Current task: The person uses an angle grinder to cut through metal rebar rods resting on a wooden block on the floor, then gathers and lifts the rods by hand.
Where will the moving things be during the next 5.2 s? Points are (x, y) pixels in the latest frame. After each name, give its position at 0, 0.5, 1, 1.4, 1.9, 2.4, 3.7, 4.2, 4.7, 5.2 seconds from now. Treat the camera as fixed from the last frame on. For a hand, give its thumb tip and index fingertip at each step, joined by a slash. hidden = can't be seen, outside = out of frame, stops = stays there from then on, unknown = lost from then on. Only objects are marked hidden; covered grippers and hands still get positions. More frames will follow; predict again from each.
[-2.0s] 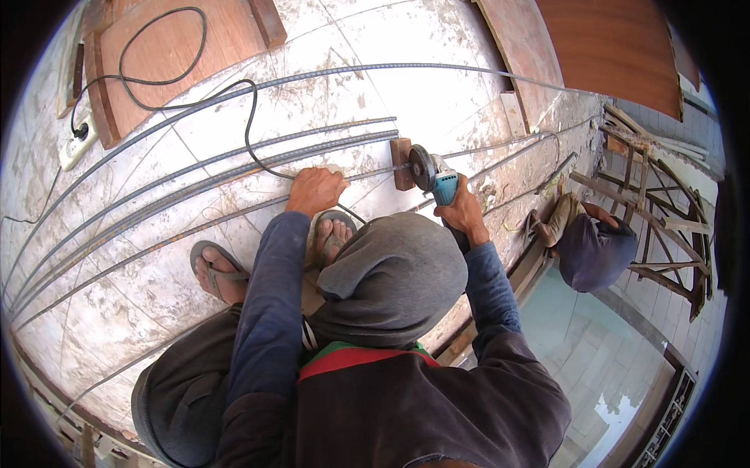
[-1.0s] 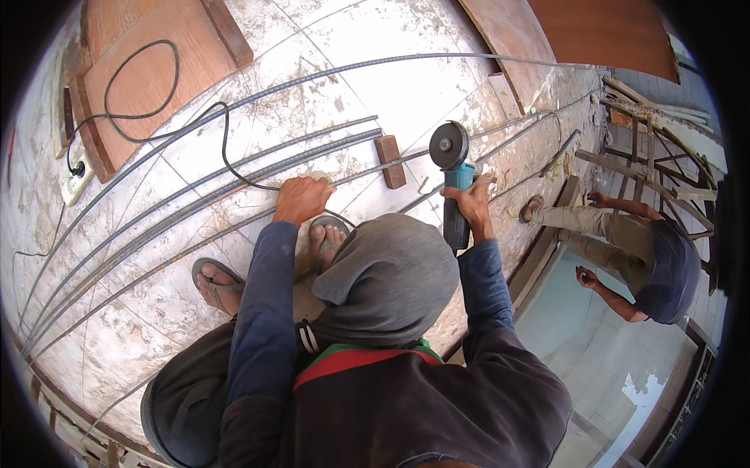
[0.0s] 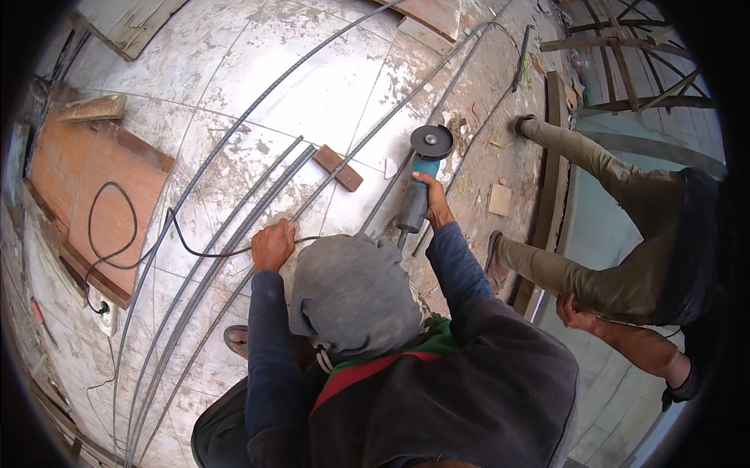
teal angle grinder: (423, 174) (433, 178) (436, 185) (433, 185) (437, 189) (435, 192) (432, 179) (377, 64) (347, 72) (348, 70)
straight rebar rod: (225, 307) (226, 308) (205, 332) (207, 341) (205, 331) (210, 334) (201, 303) (193, 329) stops
left hand: (296, 225)/(285, 232) (297, 226)/(286, 233) (301, 223)/(291, 226) (303, 223)/(293, 226) (299, 223)/(290, 226) (297, 225)/(285, 229) (273, 220)/(266, 210) (219, 239)/(211, 237) (147, 280)/(142, 283) (207, 248)/(199, 235)
right hand: (416, 175)/(412, 178) (424, 176)/(419, 179) (424, 185)/(432, 187) (421, 185)/(436, 185) (427, 190)/(440, 195) (417, 200)/(436, 203) (411, 183)/(425, 182) (356, 62)/(361, 75) (330, 68)/(355, 86) (321, 77)/(353, 89)

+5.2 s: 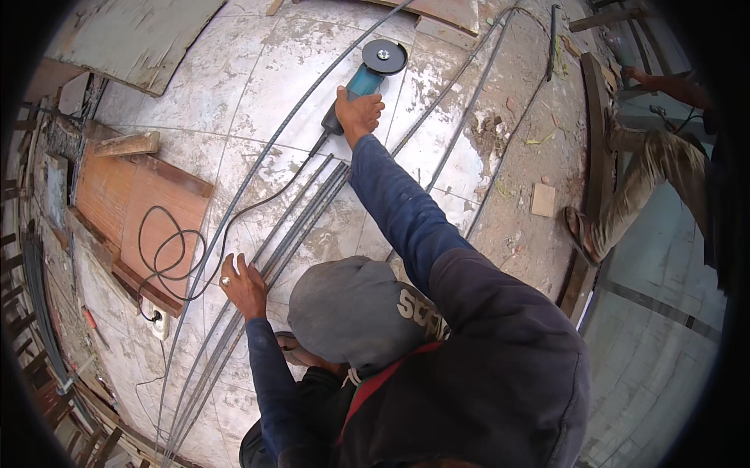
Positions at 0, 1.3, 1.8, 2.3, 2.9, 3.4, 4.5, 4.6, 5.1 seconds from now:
U-shaped bent rebar rod: (530, 14) (541, 20) (536, 17) (535, 18) (539, 12) (524, 20) (525, 87) (526, 117) (571, 217)
left hand: (249, 266)/(241, 255) (284, 161)/(278, 144) (296, 165)/(293, 150) (276, 182)/(274, 167) (274, 170)/(268, 142) (264, 261)/(243, 217) unknown
right hand: (339, 92)/(375, 99) (496, 172)/(488, 187) (494, 181)/(490, 194) (478, 180)/(478, 189) (529, 115)/(526, 131) (375, 70)/(367, 88) (446, 107)/(475, 112) (445, 115)/(478, 121) (374, 207)/(429, 196)

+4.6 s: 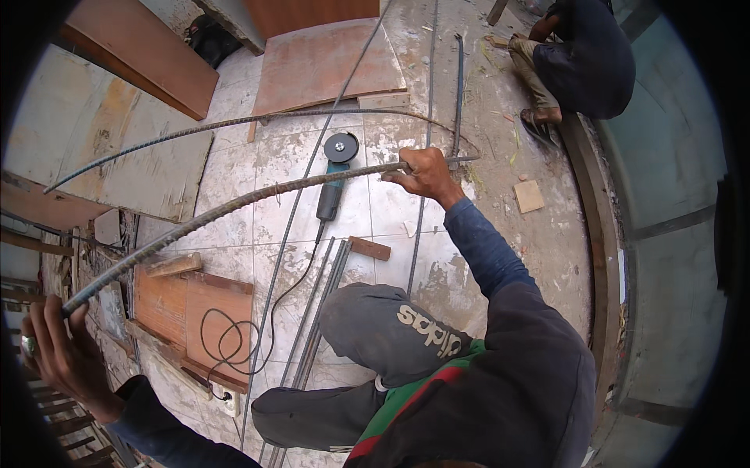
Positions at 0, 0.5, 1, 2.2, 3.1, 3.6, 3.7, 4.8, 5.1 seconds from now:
U-shaped bent rebar rod: (463, 138) (535, 201) (264, 310) (59, 312) (120, 374) (159, 373) (158, 375) (144, 383) (85, 382)
left hand: (71, 305)/(53, 297) (123, 290)/(104, 273) (244, 339)/(219, 322) outside outside (307, 459)/(309, 461) (311, 460)/(312, 462) outside outside
right hand: (382, 178)/(409, 169) (346, 258)/(384, 239) (342, 276)/(373, 256) (218, 366)/(233, 361) (260, 411)/(261, 408) (287, 403)/(288, 397) (293, 404)/(296, 398) unknown

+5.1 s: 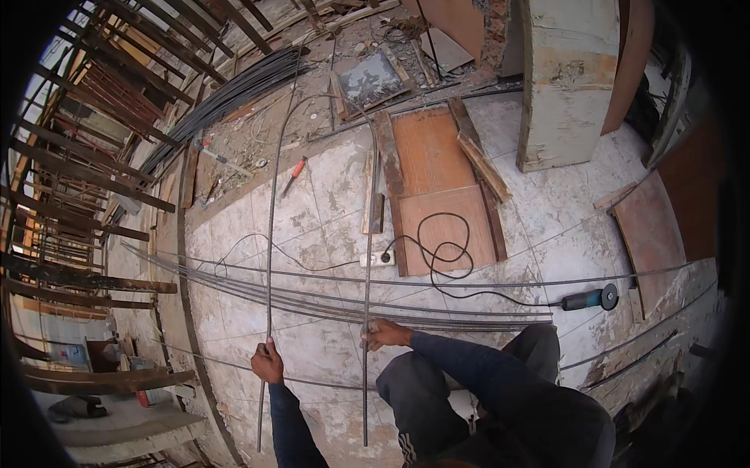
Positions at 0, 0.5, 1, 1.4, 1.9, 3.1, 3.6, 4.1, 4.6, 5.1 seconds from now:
U-shaped bent rebar rod: (328, 96) (309, 50) outside hidden hidden hidden hidden hidden hidden hidden
left hand: (268, 339)/(269, 355) (252, 324)/(257, 344) (182, 237)/(177, 244) (32, 152)/(28, 147) outside outside/(325, 459) outside outside unknown
right hand: (360, 337)/(359, 340) (397, 300)/(385, 312) (324, 185)/(332, 194) (359, 97)/(371, 99) outside (573, 459)/(574, 451) (569, 462)/(572, 454) outside unknown

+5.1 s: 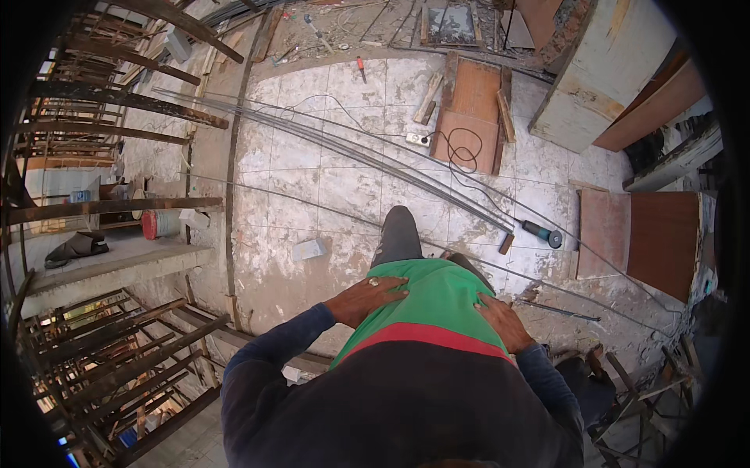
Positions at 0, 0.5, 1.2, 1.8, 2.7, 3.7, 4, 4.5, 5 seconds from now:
white power strip with cord: (418, 139) (418, 139) (418, 139) (418, 139) (418, 139) (402, 117) (397, 111) (403, 115) (403, 115)
left hand: (385, 326)/(408, 292) (320, 254)/(344, 225) (301, 223)/(325, 196) (303, 233)/(331, 199) (289, 170)/(290, 157) (308, 179)/(303, 174) (313, 187)/(308, 182) (316, 190)/(311, 184) (310, 177)/(307, 173)
right hand: (477, 343)/(476, 305) (404, 303)/(402, 249) (379, 272)/(377, 222) (402, 265)/(397, 219) (375, 166)/(389, 160) (365, 97)/(377, 91) (407, 73)/(422, 64) (357, 173)/(364, 172) (352, 175)/(359, 176)

